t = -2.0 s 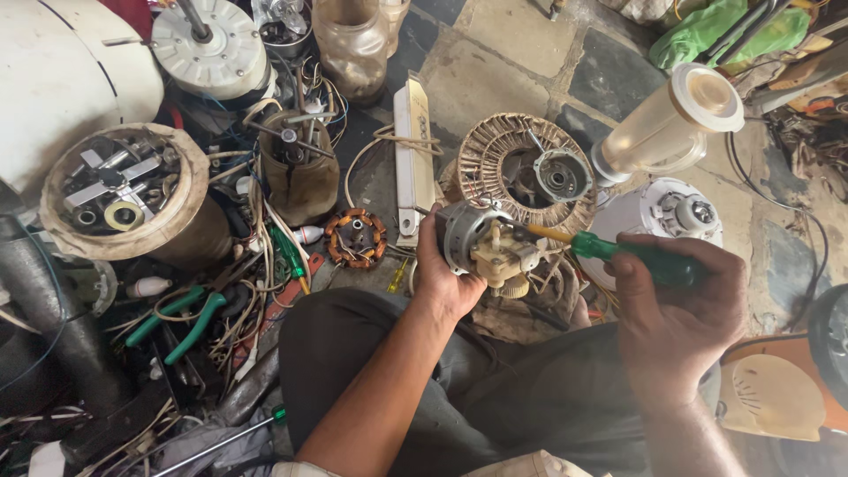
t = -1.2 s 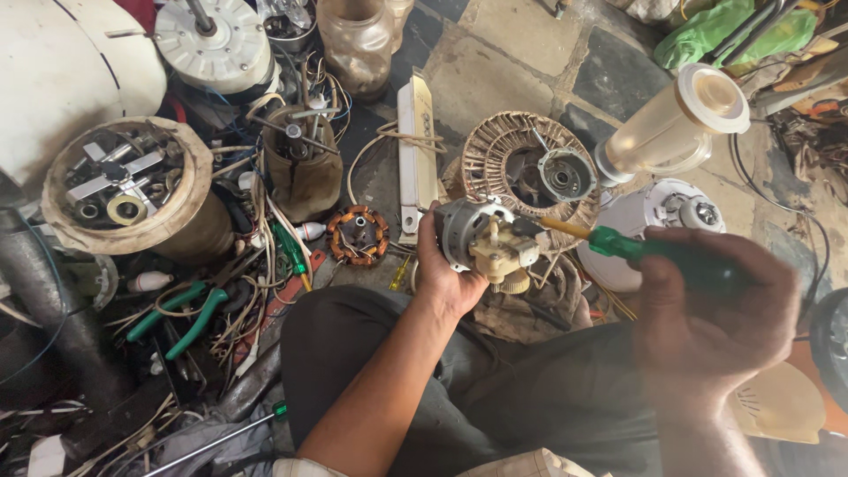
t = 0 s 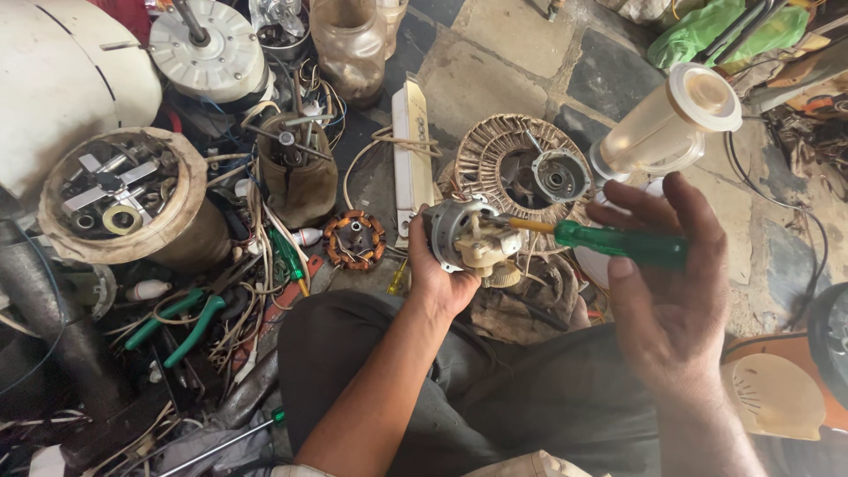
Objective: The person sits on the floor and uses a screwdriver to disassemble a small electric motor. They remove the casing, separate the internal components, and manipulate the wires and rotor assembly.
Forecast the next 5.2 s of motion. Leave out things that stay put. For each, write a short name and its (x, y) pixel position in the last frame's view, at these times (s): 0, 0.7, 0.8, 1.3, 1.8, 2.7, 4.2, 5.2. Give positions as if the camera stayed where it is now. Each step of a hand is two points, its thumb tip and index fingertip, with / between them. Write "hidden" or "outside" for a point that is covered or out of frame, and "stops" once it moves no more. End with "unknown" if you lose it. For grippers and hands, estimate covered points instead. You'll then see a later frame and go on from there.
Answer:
green-handled screwdriver with yellow shaft: (587, 236) (589, 235) (591, 235) (593, 245) (593, 245) (600, 285) (566, 322) (642, 292)
small electric motor with plastic gearbox: (469, 238) (472, 239) (473, 239) (474, 239) (474, 243) (473, 240) (476, 250) (448, 234)
left hand: (420, 210)/(466, 205) (424, 208)/(465, 202) (424, 207)/(466, 204) (425, 207)/(468, 204) (425, 208)/(466, 206) (424, 203)/(460, 198) (444, 208)/(470, 201) (406, 203)/(464, 203)
right hand: (628, 265)/(682, 196) (624, 244)/(671, 200) (622, 244)/(661, 200) (625, 246)/(651, 220) (622, 255)/(653, 222) (633, 300)/(640, 281) (569, 332)/(566, 323) (656, 322)/(720, 299)

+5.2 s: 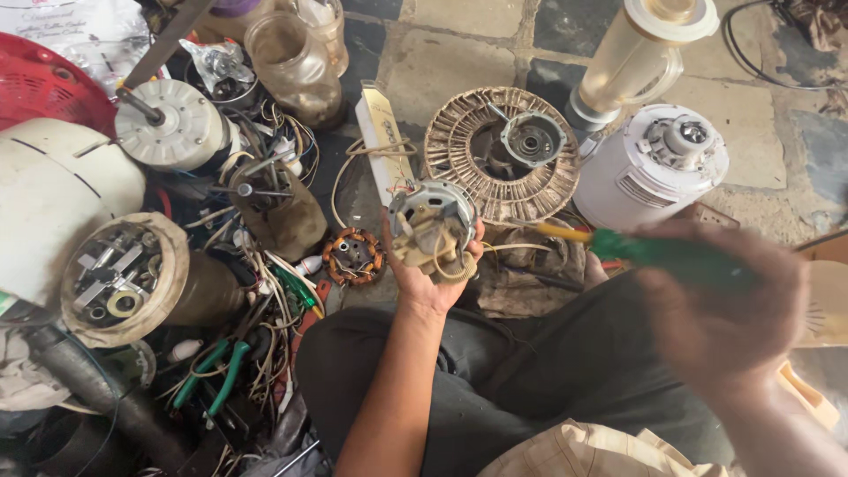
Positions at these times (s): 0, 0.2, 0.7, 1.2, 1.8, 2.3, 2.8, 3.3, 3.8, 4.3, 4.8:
green-handled screwdriver with yellow shaft: (616, 245) (548, 263) (536, 239) (521, 219) (509, 214) (509, 228) (504, 226) (517, 220) stops
right hand: (639, 274)/(700, 234) (560, 285)/(605, 247) (546, 255)/(589, 205) (512, 240)/(528, 179) (507, 231)/(509, 161) (536, 251)/(536, 196) (524, 252)/(508, 212) (538, 243)/(542, 185) (549, 245)/(554, 187) (532, 240)/(541, 181) (544, 246)/(557, 187)

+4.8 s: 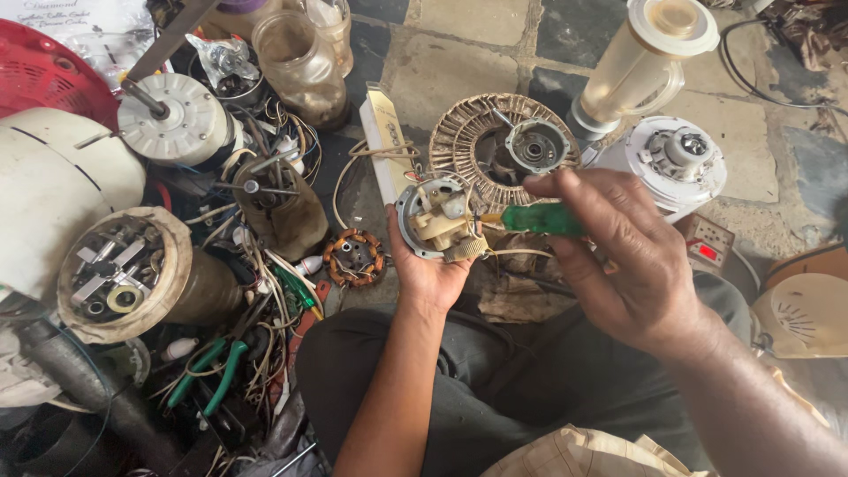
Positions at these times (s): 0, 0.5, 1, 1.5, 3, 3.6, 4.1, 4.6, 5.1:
green-handled screwdriver with yellow shaft: (527, 219) (612, 203) (597, 183) (605, 194) (598, 264) (565, 290) (559, 337) (565, 325) (567, 308)
small electric motor with plastic gearbox: (440, 217) (438, 220) (441, 228) (442, 228) (434, 214) (433, 214) (475, 226) (548, 239) (524, 241)
left hand: (384, 209)/(431, 185) (380, 205)/(428, 186) (386, 207)/(438, 187) (388, 205)/(437, 189) (371, 215)/(402, 186) (373, 215)/(398, 185) (509, 244)/(443, 188) (575, 272)/(542, 192) (557, 265)/(518, 199)
right hand: (550, 242)/(567, 182) (670, 190)/(721, 135) (674, 158)/(689, 128) (670, 157)/(684, 142) (637, 295)/(666, 259) (571, 312)/(594, 293) (523, 281)/(530, 241) (582, 258)/(539, 257) (561, 254)/(528, 235)

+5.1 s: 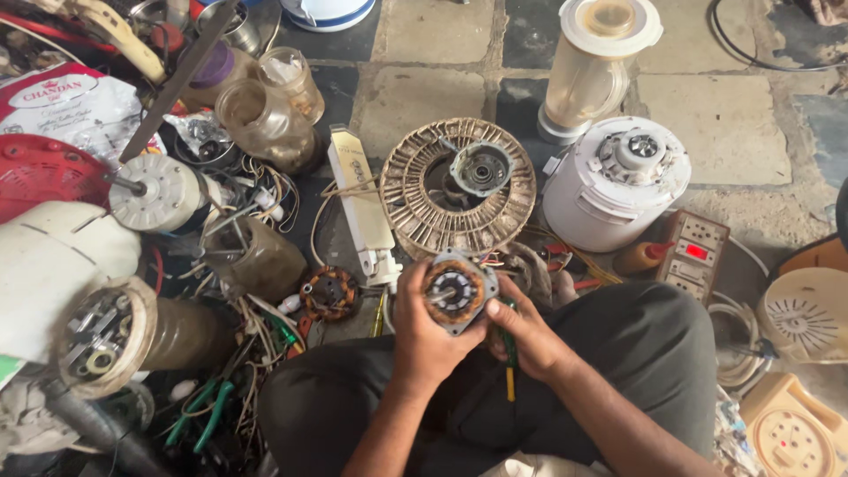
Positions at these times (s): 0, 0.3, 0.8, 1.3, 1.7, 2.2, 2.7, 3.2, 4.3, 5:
green-handled screwdriver with yellow shaft: (509, 351) (532, 271) (533, 235) (534, 241) (535, 241) (533, 242) (506, 209) (472, 176) hidden (491, 352)
small electric motor with plastic gearbox: (454, 291) (399, 251) (388, 201) (427, 192) (436, 186) (432, 195) (421, 201) stops
left hand: (485, 314)/(429, 259) (439, 270)/(373, 223) (425, 219)/(369, 176) (444, 231)/(417, 158) (451, 226)/(423, 154) (453, 228)/(414, 163) (444, 240)/(394, 171) (451, 239)/(375, 177) (453, 242)/(391, 173) (432, 262)/(366, 191)
right hand: (491, 302)/(475, 276) (496, 215)/(513, 202) (504, 170)/(514, 162) (504, 168)/(517, 160) (501, 172)/(516, 164) (501, 163)/(517, 162) (455, 180)/(451, 147) (393, 186)/(426, 179) (483, 298)/(482, 295) (495, 214)/(504, 178)

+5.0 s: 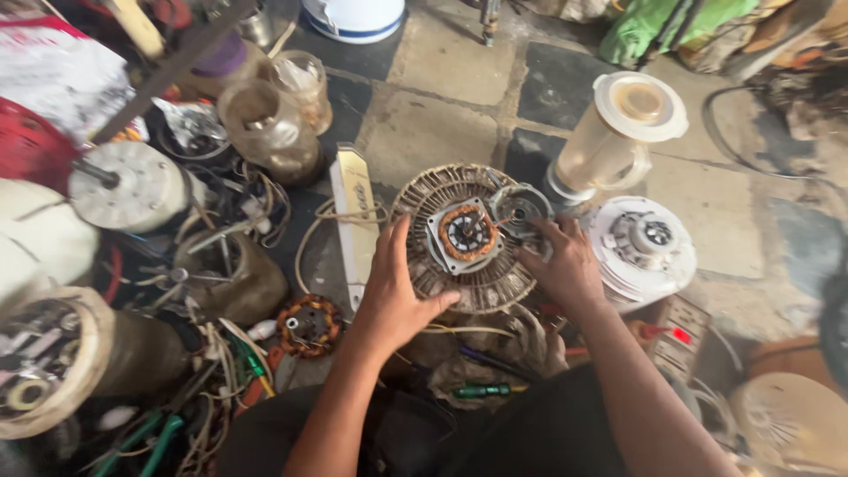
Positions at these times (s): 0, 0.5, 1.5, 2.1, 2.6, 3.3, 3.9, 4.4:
round metal motor end cover: (522, 212) (595, 189) (386, 365) (410, 344) (416, 344) (425, 343) (414, 339) (416, 336)
oil bottle with red nozzle: (639, 333) (639, 333) (639, 333) (639, 333) (628, 326) (568, 345) (476, 356) (483, 357)
left hand: (456, 296)/(404, 212) (491, 321)/(488, 287) (320, 334)/(407, 303) (354, 316)/(416, 293) (360, 313)/(424, 291) (373, 323)/(420, 291) (354, 320)/(401, 294) (357, 317)/(397, 287)
right hand: (519, 254)/(535, 220) (593, 231)/(605, 216) (699, 332)/(737, 318) (679, 311)/(701, 301) (615, 337)/(633, 319) (549, 367)/(573, 309) (482, 373)/(481, 317) (485, 371)/(489, 315)

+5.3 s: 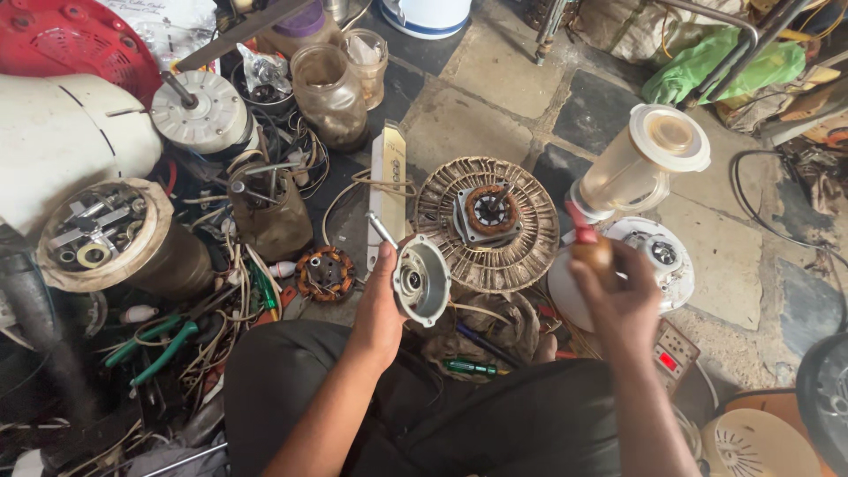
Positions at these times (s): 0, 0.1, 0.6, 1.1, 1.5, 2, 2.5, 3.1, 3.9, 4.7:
small electric motor with plastic gearbox: (489, 213) (489, 213) (489, 213) (489, 213) (489, 213) (489, 213) (489, 213) (510, 210) (501, 219) (493, 222)
round metal motor end cover: (420, 280) (422, 274) (434, 270) (444, 258) (478, 262) (531, 198) (520, 195) (532, 197) (529, 208) (517, 214)
oil bottle with red nozzle: (591, 252) (625, 271) (617, 352) (631, 353) (659, 354) stops
left hand: (384, 249)/(423, 248) (387, 247)/(420, 241) (387, 240)/(423, 233) (403, 225)/(434, 232) (437, 230)/(471, 247) (480, 192)/(492, 206) (480, 199)/(482, 214) (539, 239)/(518, 154) (532, 250)/(521, 167) (518, 256)/(501, 175)
right hand: (572, 263)/(606, 240) (606, 287)/(634, 269) (609, 368)/(622, 343) (621, 362)/(646, 343) (577, 318)/(599, 278) (563, 210)/(561, 188) (557, 190)/(540, 187) (586, 185)/(553, 196) (523, 267)/(528, 257) (523, 258)/(532, 231)

